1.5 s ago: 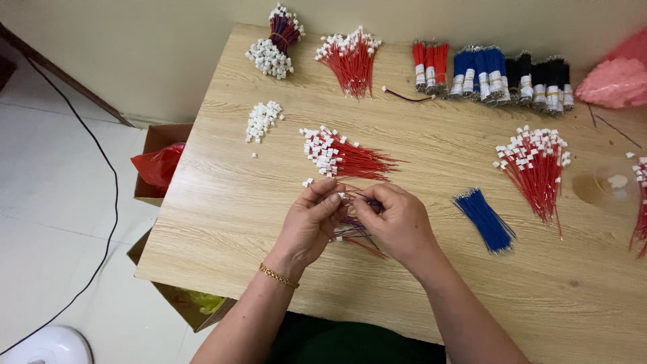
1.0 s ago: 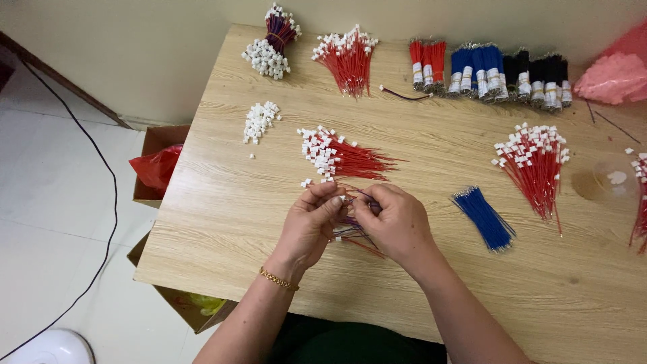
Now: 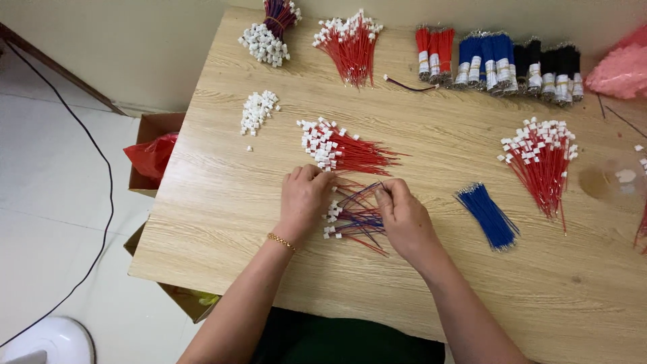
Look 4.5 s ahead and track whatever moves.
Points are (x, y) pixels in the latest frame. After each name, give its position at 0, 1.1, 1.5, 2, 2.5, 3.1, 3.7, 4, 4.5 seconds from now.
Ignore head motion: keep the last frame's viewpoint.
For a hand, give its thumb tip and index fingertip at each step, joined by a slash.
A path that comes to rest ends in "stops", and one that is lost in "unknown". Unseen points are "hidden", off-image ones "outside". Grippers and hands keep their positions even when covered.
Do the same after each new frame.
red wire with white connector: (342, 183) (349, 197) (348, 202) (348, 203) (350, 203) (361, 203) hidden hidden hidden
left hand: (335, 181)/(334, 178) (340, 204)/(340, 187) (338, 203)/(340, 189) (337, 204)/(339, 190) (340, 204)/(342, 190) (351, 214)/(350, 203) (352, 221)/(358, 211) (440, 251)/(449, 236) (479, 263)/(491, 216)
right hand: (379, 194)/(379, 194) (360, 201)/(361, 202) (357, 206)/(359, 204) (355, 209)/(356, 209) (359, 210)/(364, 209) (370, 206)/(373, 202) (482, 200)/(498, 198) (479, 203)/(485, 204) (498, 200)/(501, 197)

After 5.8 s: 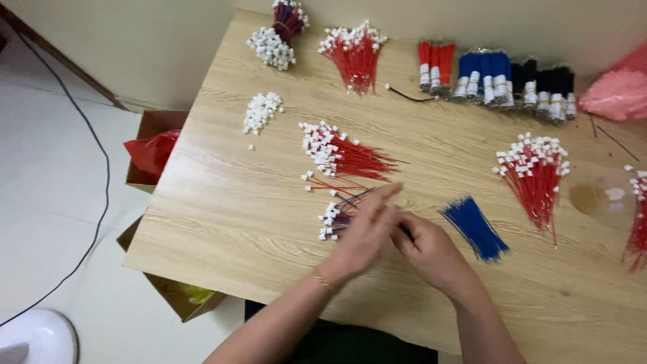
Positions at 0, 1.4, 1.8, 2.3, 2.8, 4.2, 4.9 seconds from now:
small bunch of blue wires: (404, 230) (386, 200) (381, 208) (379, 211) (370, 213) (362, 196) (364, 207)
red wire with white connector: hidden (344, 190) (352, 204) (355, 208) (353, 214) hidden hidden
red wire with white connector: hidden hidden (312, 183) (312, 183) (312, 183) (322, 184) (344, 202)
left hand: (394, 208)/(400, 183) (332, 193)/(329, 181) (340, 200)/(350, 194) (344, 201)/(352, 196) (347, 213)/(353, 208) (306, 184)/(305, 179) (343, 204)/(347, 200)
right hand: (387, 228)/(380, 223) (369, 202)/(369, 198) (366, 209)/(370, 202) (362, 210)/(367, 204) (359, 216)/(362, 214) (352, 200)/(353, 207) (352, 210)/(347, 206)

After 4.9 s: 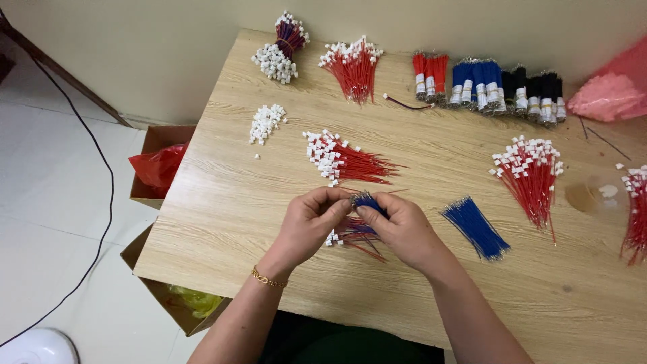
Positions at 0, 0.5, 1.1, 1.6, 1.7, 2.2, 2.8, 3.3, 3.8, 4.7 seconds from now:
small bunch of blue wires: (370, 205) (381, 201) (371, 206) (367, 207) (364, 209) (414, 178) (375, 198) (372, 206) (376, 204) (370, 206)
red wire with white connector: hidden hidden hidden (338, 190) (338, 190) (336, 191) (342, 194) (351, 204) stops
left hand: (350, 204)/(353, 200) (342, 199)/(346, 194) (337, 201)/(345, 194) (342, 203)/(349, 198) (344, 207)/(350, 202) (316, 201)/(313, 190) (327, 194)/(328, 185) (344, 202)/(346, 203) (338, 200)/(343, 188) (339, 202)/(342, 189)
right hand: (359, 208)/(354, 205) (365, 200)/(369, 192) (356, 208)/(362, 205) (357, 209)/(360, 208) (352, 210)/(356, 212) (399, 176)/(390, 181) (359, 200)/(360, 203) (358, 209)/(358, 209) (361, 206)/(362, 208) (356, 205)/(360, 206)

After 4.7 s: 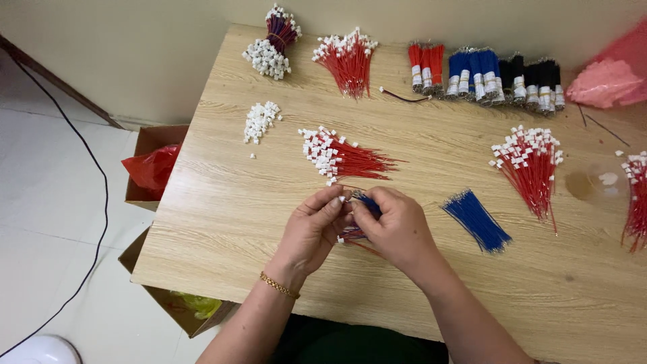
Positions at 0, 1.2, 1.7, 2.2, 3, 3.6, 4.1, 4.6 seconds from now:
small bunch of blue wires: (369, 205) (380, 188) (368, 204) (369, 196) (363, 200) (358, 203) (355, 200) (397, 168)
red wire with white connector: hidden (344, 180) (347, 199) (344, 202) (340, 203) (341, 206) (340, 207) hidden
left hand: (337, 202)/(340, 188) (333, 188)/(328, 184) (341, 198)/(345, 191) (334, 198)/(338, 192) (332, 207)/(334, 193) (335, 209)/(338, 199) (337, 209)/(340, 200) (339, 186)/(334, 182)
right hand: (355, 205)/(359, 206) (373, 190)/(371, 198) (355, 205)/(356, 205) (356, 202)/(361, 198) (349, 205)/(355, 204) (345, 206)/(352, 207) (343, 203)/(350, 201) (394, 167)/(383, 175)

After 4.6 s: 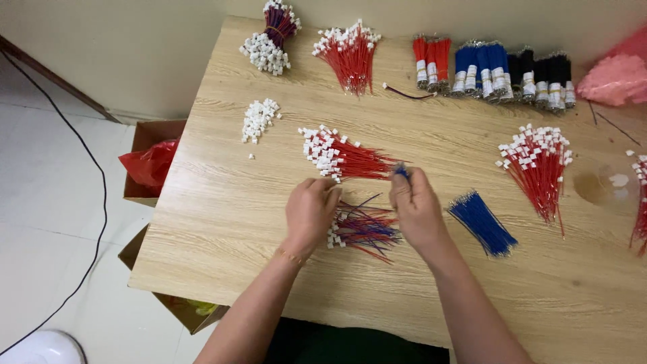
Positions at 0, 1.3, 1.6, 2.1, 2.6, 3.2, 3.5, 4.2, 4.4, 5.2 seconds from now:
small bunch of blue wires: (402, 175) (377, 219) (370, 222) (390, 228) (377, 228) (445, 179) (403, 190) (383, 201) (381, 205) (391, 211)
red wire with white connector: (346, 190) (350, 213) (343, 221) (362, 224) (357, 229) hidden hidden hidden hidden hidden
red wire with white connector: hidden hidden hidden hidden hidden hidden (346, 174) (358, 195) (359, 202) (363, 210)
left hand: (341, 191)/(336, 187) (340, 215)/(345, 205) (335, 218)/(342, 205) (351, 222)/(357, 209) (353, 226)/(358, 217) (326, 185)/(323, 179) (330, 174)/(327, 168) (352, 201)/(358, 189) (358, 203)/(360, 194) (350, 203)/(359, 198)
right hand: (400, 175)/(387, 182) (360, 222)/(362, 216) (354, 228)/(358, 222) (374, 233)/(378, 226) (363, 232)/(369, 227) (430, 175)/(416, 179) (396, 191)/(393, 200) (371, 201)/(369, 200) (369, 206)/(366, 201) (374, 215)/(379, 209)

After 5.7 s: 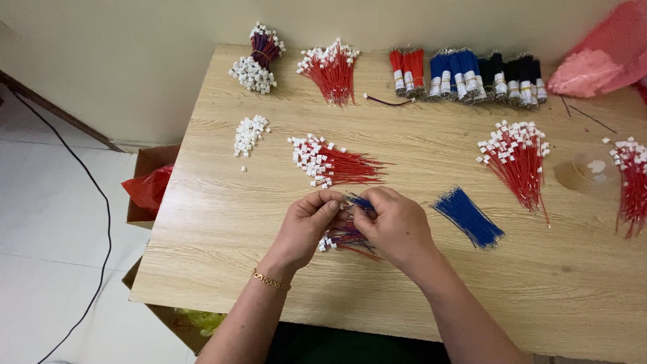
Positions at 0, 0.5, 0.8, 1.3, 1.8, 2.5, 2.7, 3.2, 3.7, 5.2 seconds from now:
small bunch of blue wires: (364, 204) (363, 204) (364, 203) (361, 204) (398, 172) (397, 188) (431, 177) (378, 181) (368, 192) (366, 199)
red wire with white connector: hidden hidden hidden hidden hidden hidden hidden (341, 177) (346, 188) (343, 203)
left hand: (336, 203)/(343, 199) (334, 203)/(342, 200) (336, 204)/(343, 201) (338, 206)/(345, 201) (328, 211)/(326, 199) (353, 217)/(353, 217) (353, 216)/(353, 214) (323, 179)/(324, 174) (341, 193)/(343, 186) (334, 201)/(340, 194)
right hand: (354, 210)/(359, 203) (352, 210)/(356, 205) (353, 212)/(360, 207) (351, 213)/(356, 209) (387, 171)/(376, 181) (391, 174)/(382, 175) (429, 159)/(425, 156) (365, 183)/(366, 190) (354, 193)/(351, 192) (351, 202)/(355, 201)

